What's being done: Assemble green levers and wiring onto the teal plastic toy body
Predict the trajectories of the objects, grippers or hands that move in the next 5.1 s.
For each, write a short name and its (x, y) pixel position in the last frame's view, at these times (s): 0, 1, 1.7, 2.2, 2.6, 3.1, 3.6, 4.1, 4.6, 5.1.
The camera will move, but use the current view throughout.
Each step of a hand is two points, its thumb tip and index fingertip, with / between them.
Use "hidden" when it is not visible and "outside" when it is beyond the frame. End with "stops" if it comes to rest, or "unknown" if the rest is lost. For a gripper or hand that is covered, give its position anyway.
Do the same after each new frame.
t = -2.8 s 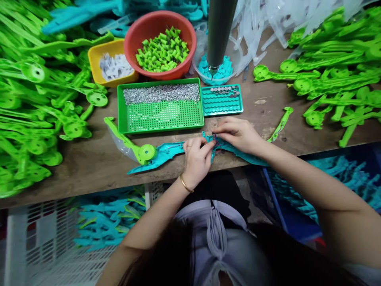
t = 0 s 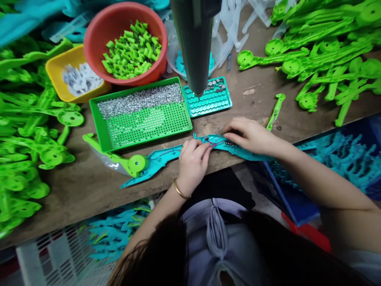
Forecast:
teal toy body with green levers: (205, 143) (204, 142) (208, 142) (207, 142) (207, 141) (207, 142) (210, 142) (212, 142) stops
right hand: (224, 136)/(221, 136) (215, 143)/(215, 142) (221, 141)/(219, 140) (219, 142)/(219, 141) (219, 140)/(218, 141) (219, 138)/(219, 139) (224, 139)/(219, 138) (231, 144)/(225, 140) (229, 148)/(223, 141) (227, 147)/(222, 135)

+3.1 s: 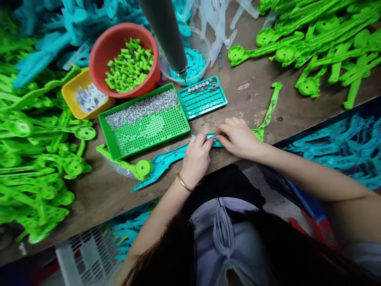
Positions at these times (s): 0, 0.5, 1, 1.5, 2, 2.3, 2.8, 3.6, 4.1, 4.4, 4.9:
right hand: (217, 136)/(219, 137) (222, 137)/(218, 136) (230, 141)/(224, 138) (228, 145)/(222, 139) (226, 144)/(221, 133) (227, 145)/(224, 139) (231, 146)/(225, 139) (233, 143)/(229, 139) (234, 142)/(229, 141) (234, 143)/(232, 140) (230, 148)/(224, 136)

